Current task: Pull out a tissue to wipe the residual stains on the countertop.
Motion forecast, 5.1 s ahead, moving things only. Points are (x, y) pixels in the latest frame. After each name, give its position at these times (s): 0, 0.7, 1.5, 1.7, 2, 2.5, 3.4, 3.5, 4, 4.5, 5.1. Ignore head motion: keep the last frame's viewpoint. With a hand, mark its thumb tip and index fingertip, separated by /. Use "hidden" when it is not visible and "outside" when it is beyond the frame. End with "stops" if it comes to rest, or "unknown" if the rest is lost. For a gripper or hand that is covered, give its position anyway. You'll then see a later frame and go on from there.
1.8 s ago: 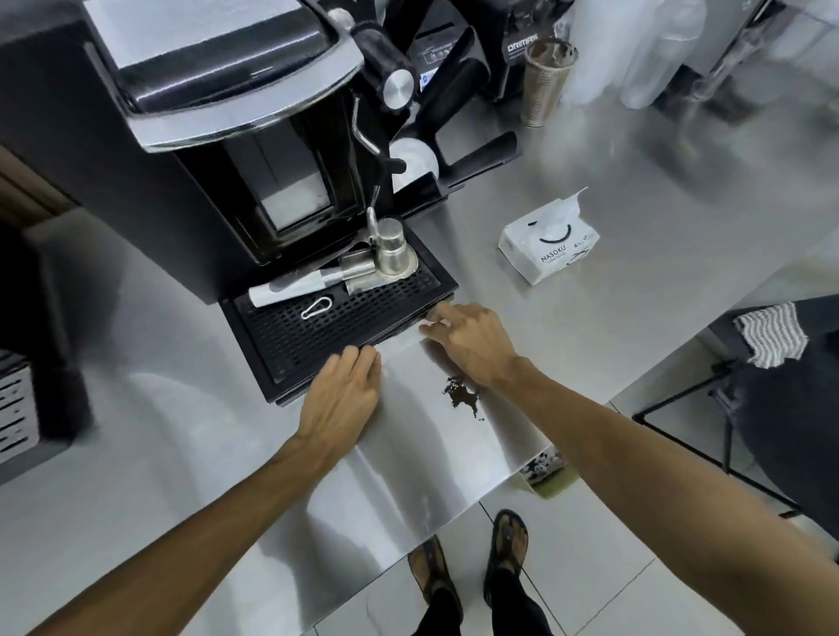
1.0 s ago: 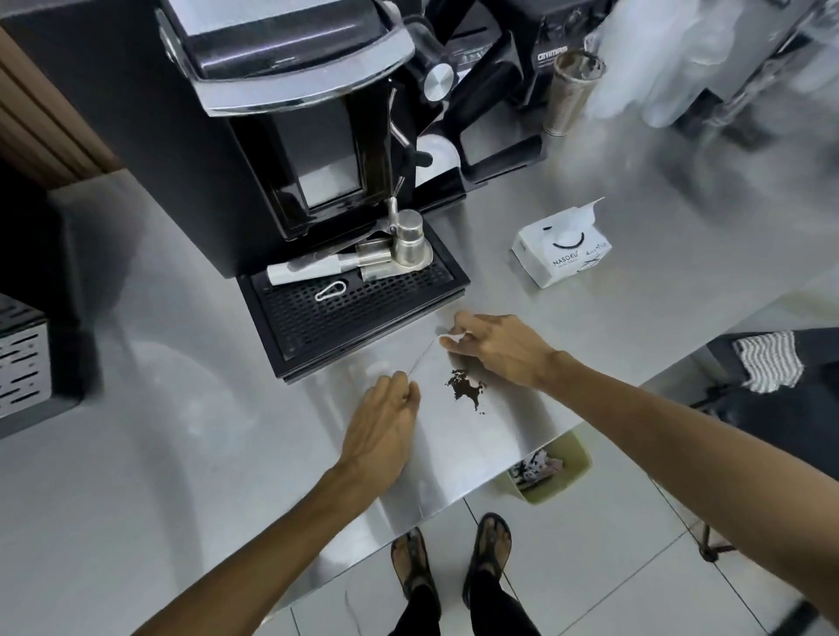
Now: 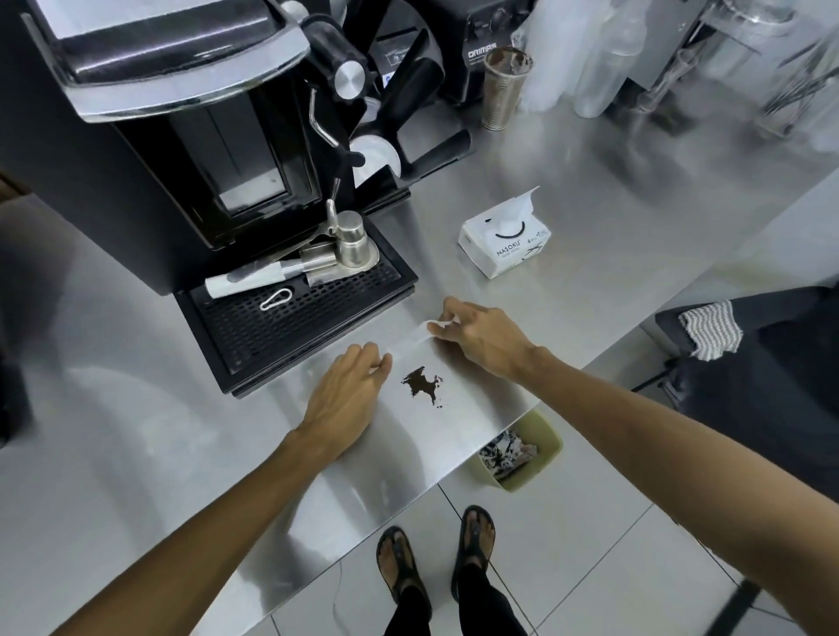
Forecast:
white paper tissue: (412, 338) (454, 346) (428, 362) (426, 376) (428, 378) (425, 348) (418, 396) stops
left hand: (357, 388)/(381, 358) (403, 349)/(421, 341) (389, 376)/(399, 367) (401, 389)/(393, 385) (399, 378)/(395, 381) (380, 362)/(406, 345) (406, 399)/(407, 408) (405, 399)/(408, 402) (412, 421)/(412, 417) (418, 412)/(410, 392) (413, 405)/(413, 387)
right hand: (448, 326)/(438, 326) (498, 360)/(487, 355) (467, 377)/(466, 374) (454, 390)/(465, 393) (455, 377)/(455, 386) (457, 351)/(457, 358) (432, 409)/(433, 410) (426, 405)/(427, 399) (439, 406)/(436, 417) (436, 406)/(422, 400) (423, 417)/(434, 411)

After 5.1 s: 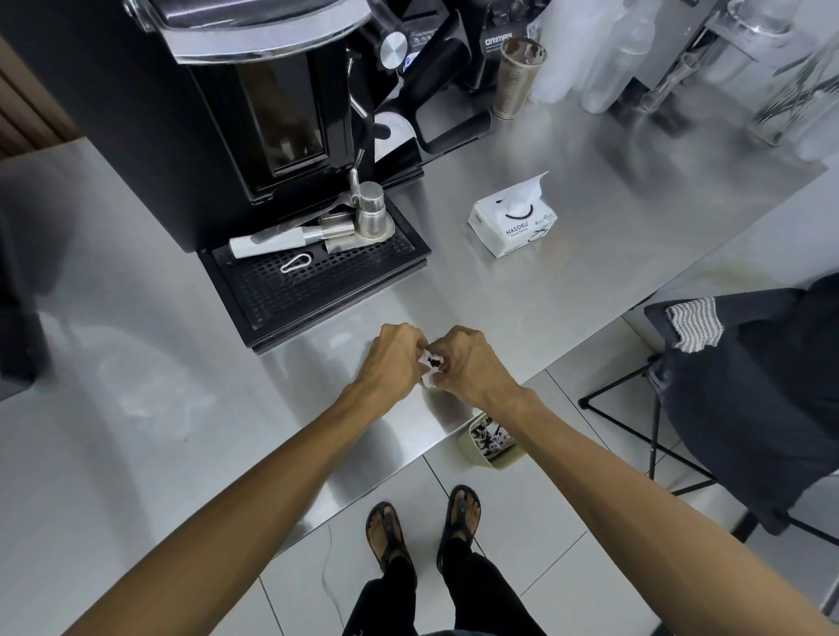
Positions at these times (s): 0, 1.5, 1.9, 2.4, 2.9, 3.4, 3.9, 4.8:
white paper tissue: (431, 365) (429, 361) (440, 344) (515, 331) (619, 360) (607, 389) (509, 425) (500, 427)
left hand: (423, 369)/(424, 353) (427, 363)/(417, 357) (437, 347)/(427, 343) (513, 333)/(502, 325) (608, 369)/(607, 366) (608, 393)/(595, 383) (505, 426)/(503, 422) (488, 428)/(489, 434)
right hand: (433, 379)/(444, 374) (433, 364)/(426, 358) (448, 351)/(437, 345) (524, 339)/(512, 329) (620, 373)/(606, 356) (617, 398)/(597, 384) (508, 429)/(506, 422) (513, 427)/(505, 423)

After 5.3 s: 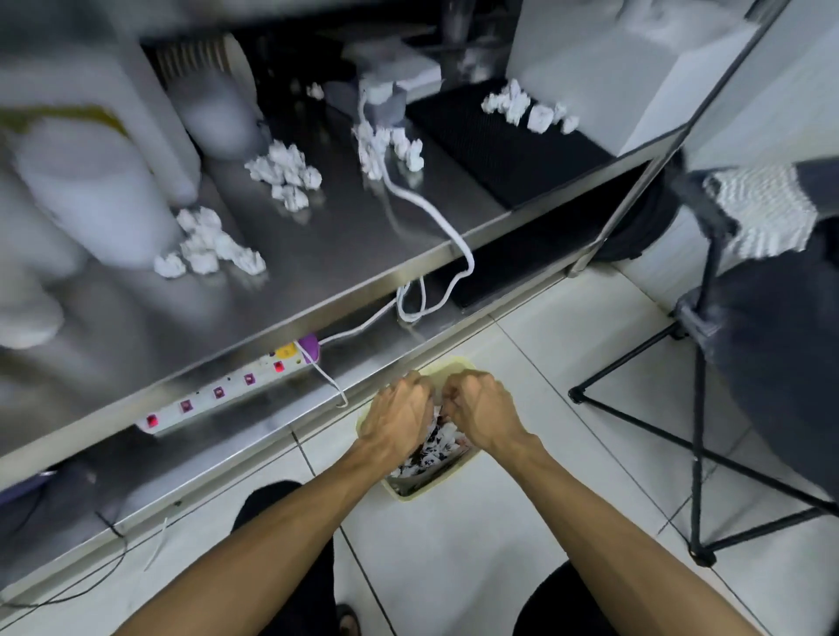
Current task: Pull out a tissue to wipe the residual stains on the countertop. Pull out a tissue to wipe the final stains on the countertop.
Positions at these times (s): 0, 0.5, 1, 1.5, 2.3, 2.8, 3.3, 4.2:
left hand: (423, 397)/(427, 400) outside outside outside unknown
right hand: (457, 402)/(450, 404) outside unknown

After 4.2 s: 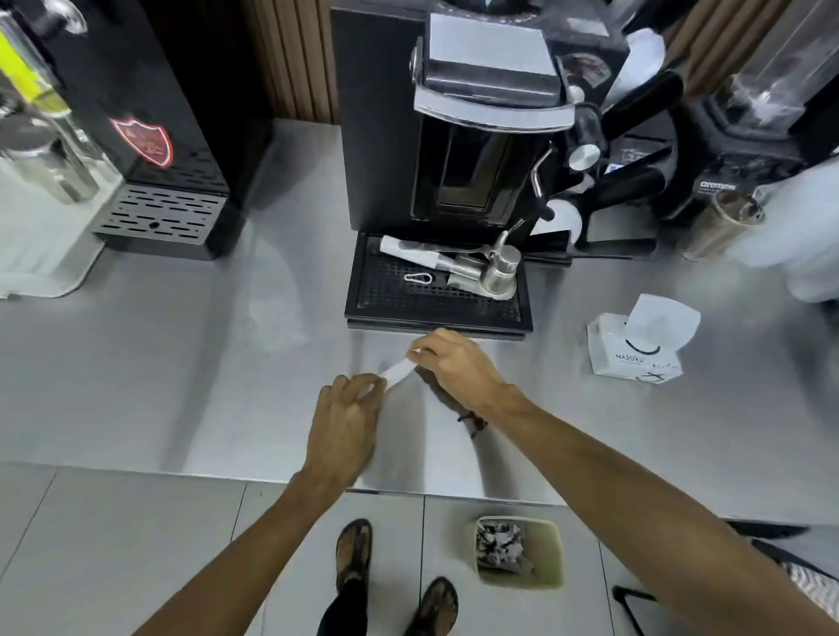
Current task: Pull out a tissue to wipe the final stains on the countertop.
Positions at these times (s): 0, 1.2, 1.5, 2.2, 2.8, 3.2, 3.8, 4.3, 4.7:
white paper tissue: (397, 372) (486, 378) (531, 383) (508, 393) (480, 413) (486, 409) (477, 427) stops
left hand: (370, 411)/(381, 390) (449, 401)/(464, 392) (489, 379)/(506, 380) (480, 380)/(497, 380) (448, 408)/(470, 411) (463, 398)/(482, 399) (452, 414)/(453, 417) (461, 413)/(471, 406) (470, 423)/(482, 395)
right hand: (422, 362)/(414, 356) (517, 393)/(508, 385) (568, 402)/(554, 393) (536, 416)/(516, 405) (498, 439)/(488, 425) (504, 434)/(493, 421) (495, 439)/(483, 424) (482, 423)/(483, 419) (479, 426)/(483, 421)

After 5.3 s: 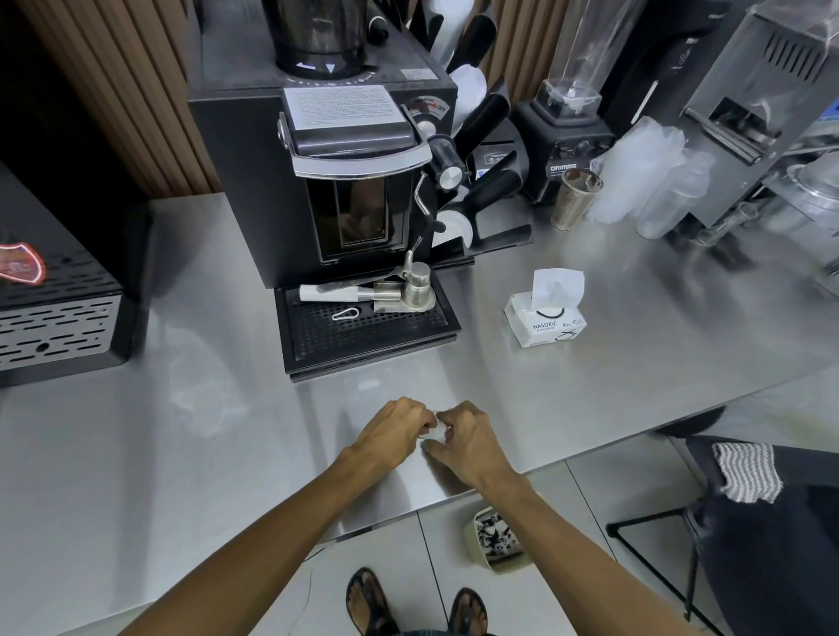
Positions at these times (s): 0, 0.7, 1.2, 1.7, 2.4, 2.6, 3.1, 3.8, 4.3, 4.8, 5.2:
white paper tissue: (434, 429) (433, 422) (432, 423) (433, 423) (432, 417) (434, 420) (468, 414) (607, 477) (597, 513) (528, 533) (524, 536)
left hand: (411, 427)/(428, 431) (428, 426)/(433, 400) (430, 427)/(435, 396) (429, 432)/(429, 404) (426, 429)/(423, 413) (427, 428)/(424, 417) (458, 425)/(458, 412) (593, 483)/(595, 473) (583, 510)/(580, 503) (523, 527)/(524, 528) (518, 530)/(516, 537)
right hand: (426, 444)/(435, 429) (429, 430)/(434, 418) (426, 439)/(438, 407) (428, 430)/(434, 409) (435, 429)/(431, 395) (438, 428)/(433, 403) (472, 421)/(474, 396) (608, 484)/(619, 459) (589, 515)/(602, 502) (537, 538)/(534, 529) (532, 534)/(529, 532)

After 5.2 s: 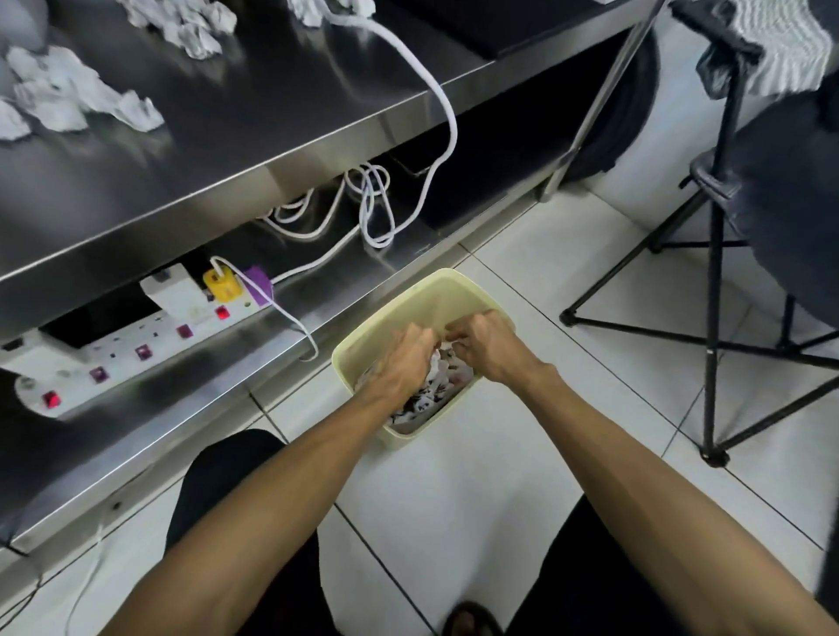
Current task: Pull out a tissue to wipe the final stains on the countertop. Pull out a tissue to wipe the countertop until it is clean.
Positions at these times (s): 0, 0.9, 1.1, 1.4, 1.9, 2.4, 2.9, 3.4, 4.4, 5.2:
left hand: (429, 346)/(431, 362) (527, 64)/(503, 113) unknown
right hand: (458, 345)/(452, 345) (536, 107)/(523, 142) unknown

